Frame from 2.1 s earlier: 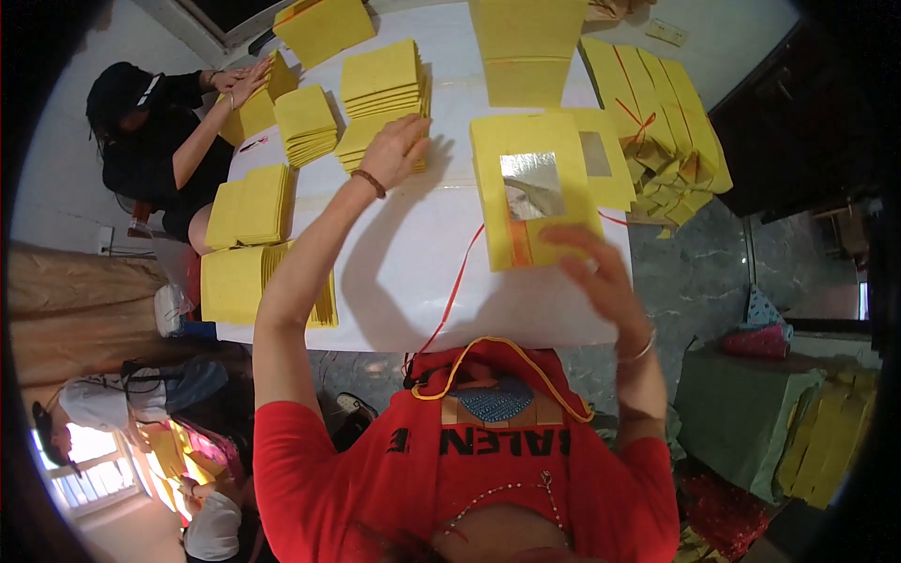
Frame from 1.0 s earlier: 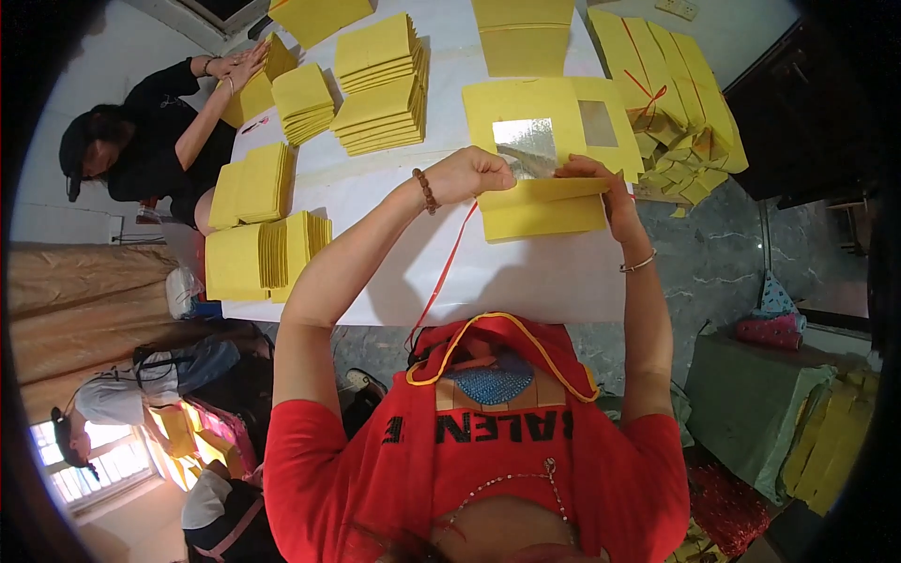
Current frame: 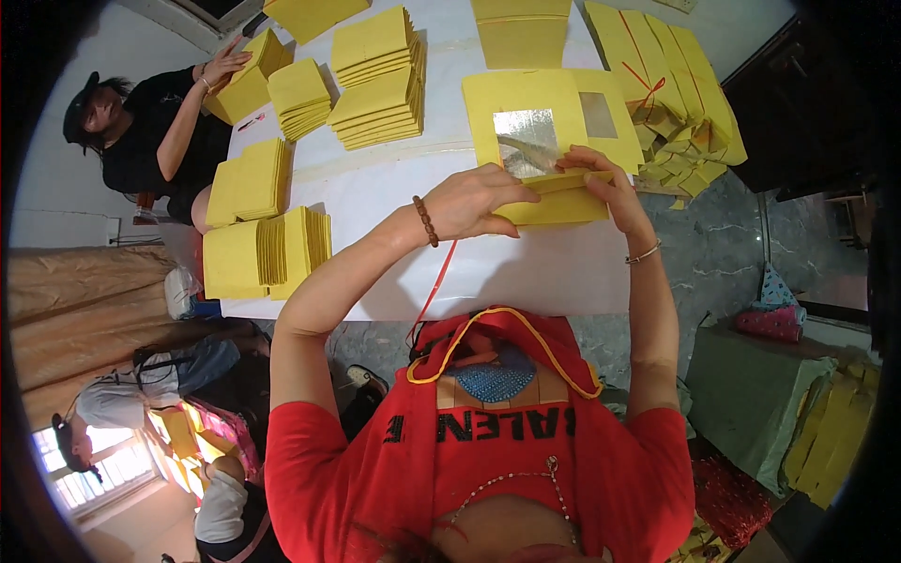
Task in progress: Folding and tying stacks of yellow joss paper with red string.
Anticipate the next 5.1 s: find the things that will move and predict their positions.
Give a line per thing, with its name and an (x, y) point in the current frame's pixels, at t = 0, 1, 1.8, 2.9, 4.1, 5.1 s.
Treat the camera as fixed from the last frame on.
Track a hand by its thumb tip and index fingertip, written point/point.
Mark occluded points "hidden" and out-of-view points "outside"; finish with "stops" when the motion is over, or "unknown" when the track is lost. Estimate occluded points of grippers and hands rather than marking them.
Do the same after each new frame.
yellow joss paper bundle with silver foil: (529, 145) (529, 135) (412, 269) (412, 241) stops
left hand: (515, 235)/(533, 200) (495, 187)/(509, 161) (385, 306)/(404, 289) (382, 252)/(377, 259) (420, 249)/(404, 225) (423, 258)/(426, 233)
right hand: (586, 181)/(568, 155) (580, 176)/(569, 150) (456, 282)/(442, 271) (446, 244)/(443, 228) (442, 240)/(442, 224) (409, 251)/(409, 215)

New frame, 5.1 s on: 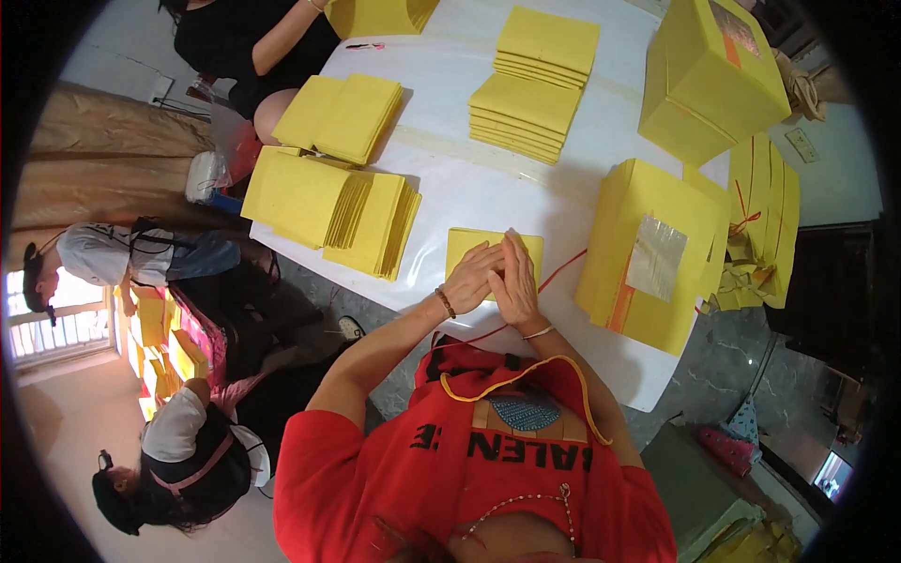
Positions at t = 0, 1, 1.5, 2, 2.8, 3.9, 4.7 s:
yellow joss paper bundle with silver foil: (494, 263) (495, 266) (490, 266) (515, 88) (535, 106) (549, 108) (549, 108)
left hand: (498, 281)/(511, 258) (505, 268)/(497, 235) (498, 288)/(515, 260) (492, 104)/(516, 82) (530, 134)/(545, 109) (559, 144)/(574, 114) (634, 289)/(624, 279)
right hand: (491, 272)/(508, 236) (506, 272)/(525, 238) (527, 266)/(536, 234) (529, 269)/(535, 248) (524, 268)/(528, 258) (613, 343)/(609, 311) (711, 276)/(669, 261)

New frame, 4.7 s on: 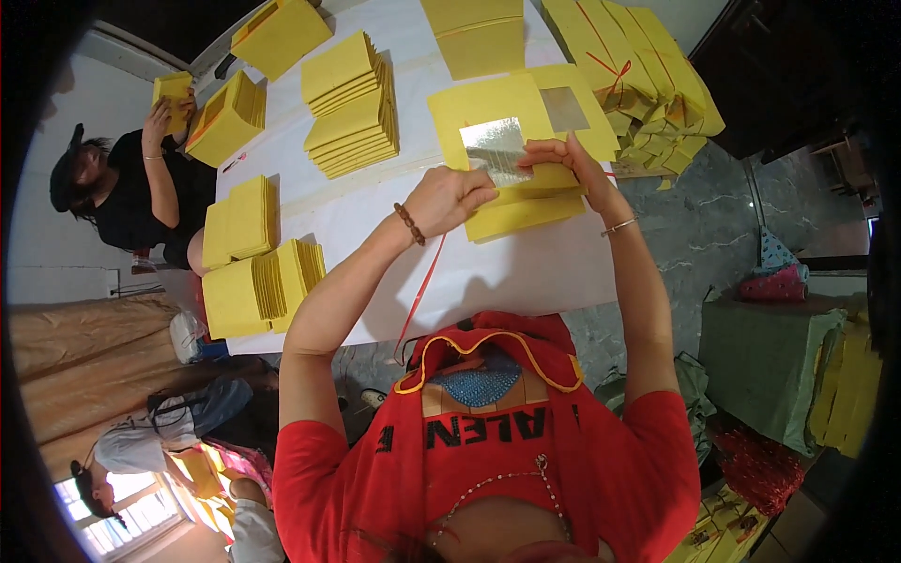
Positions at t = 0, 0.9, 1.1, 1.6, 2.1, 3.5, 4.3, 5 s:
yellow joss paper bundle with silver foil: (500, 152) (497, 151) (500, 150) (500, 151) (497, 152) (495, 147) (406, 276) (403, 252)
left hand: (494, 194)/(485, 194) (481, 186)/(480, 196) (481, 187)/(480, 197) (496, 222)/(509, 199) (488, 218)/(504, 197) (462, 191)/(473, 163) (390, 315)/(393, 296) (375, 278)/(353, 261)
right hand: (566, 131)/(525, 151) (580, 131)/(533, 148) (581, 135)/(534, 152) (549, 169)/(536, 159) (555, 162)/(535, 156) (547, 172)/(530, 149) (448, 290)/(432, 280) (434, 248)/(435, 236)

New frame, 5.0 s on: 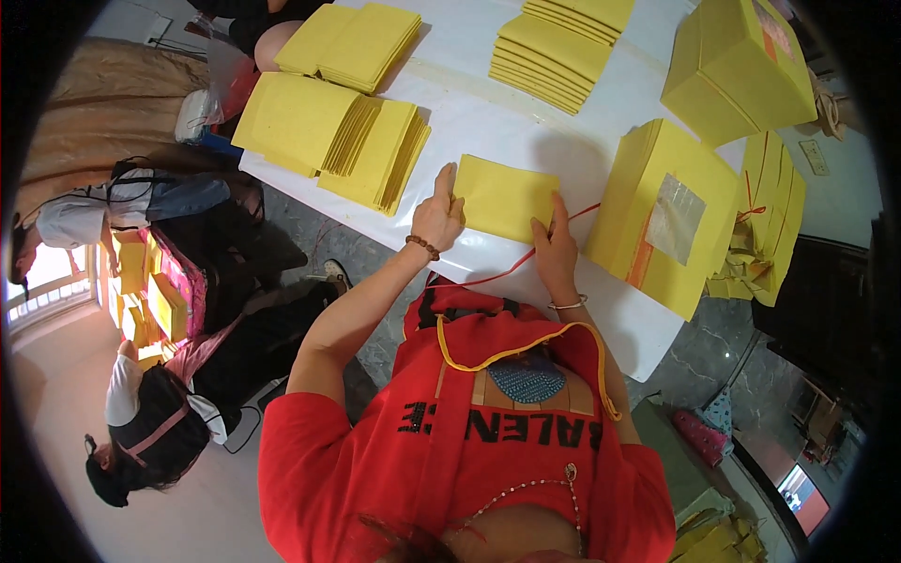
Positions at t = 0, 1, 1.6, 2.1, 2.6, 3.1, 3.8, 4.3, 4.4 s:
yellow joss paper bundle with silver foil: (505, 198) (506, 203) (506, 200) (508, 197) (508, 203) (525, 144) (565, 40) (569, 44) (572, 45)
left hand: (459, 200)/(449, 168) (493, 204)/(488, 171) (508, 231)/(521, 196) (489, 217)/(489, 174) (494, 241)/(500, 199) (494, 156)/(515, 136) (535, 66)/(558, 46) (542, 76)/(558, 50) (541, 81)/(560, 51)
right hand: (538, 221)/(544, 209) (521, 223)/(534, 211) (490, 229)/(499, 196) (489, 221)/(503, 190) (504, 222)/(519, 194) (554, 226)/(572, 197) (534, 225)/(537, 206) stops

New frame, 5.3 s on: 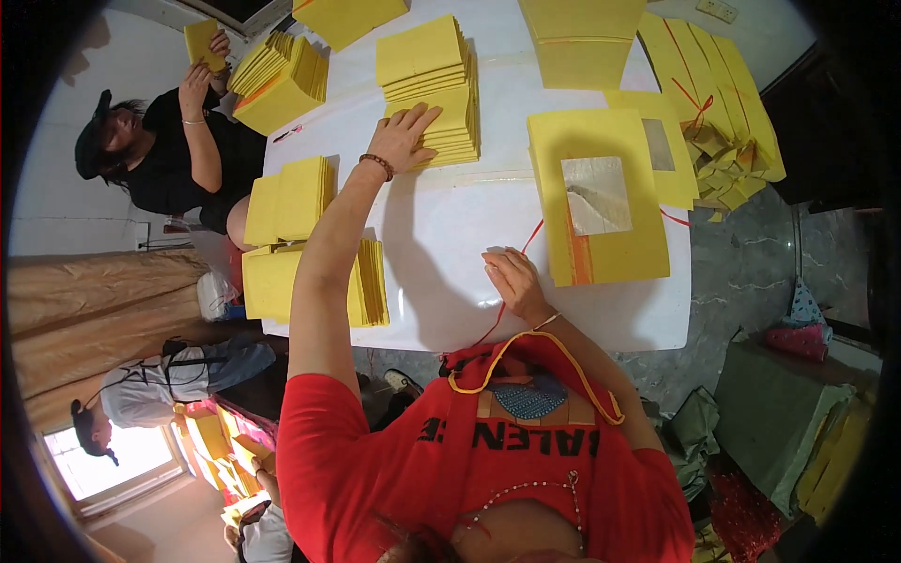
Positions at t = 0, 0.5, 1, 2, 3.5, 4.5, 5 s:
left hand: (432, 153)/(438, 112) (432, 157)/(441, 113) (445, 163)/(444, 115) (583, 277)/(590, 254) (568, 218)/(564, 229) (570, 261)/(604, 242) (576, 267)/(586, 242)
right hand: (492, 270)/(489, 258) (490, 271)/(488, 258) (489, 273)/(488, 258) (645, 200)/(626, 207) (642, 224)/(626, 203) (630, 227)/(628, 217) (634, 224)/(627, 211)

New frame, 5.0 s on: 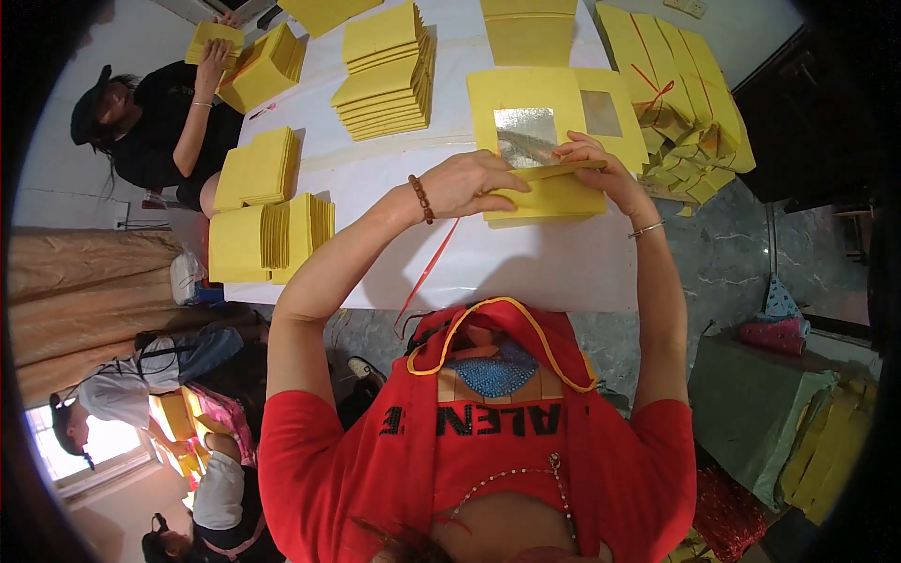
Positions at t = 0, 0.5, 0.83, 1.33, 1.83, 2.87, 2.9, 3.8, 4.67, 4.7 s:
left hand: (509, 210)/(519, 187) (500, 184)/(519, 173) (510, 223)/(522, 184) (507, 205)/(508, 195) (500, 196)/(498, 195) (499, 201)/(496, 198) (499, 201)/(496, 199) (498, 203)/(493, 203) (488, 163)/(484, 159) (488, 163)/(485, 158)
right hand: (574, 177)/(565, 164) (572, 168)/(563, 152) (574, 165)/(564, 139) (573, 167)/(563, 150) (573, 164)/(563, 139) stops

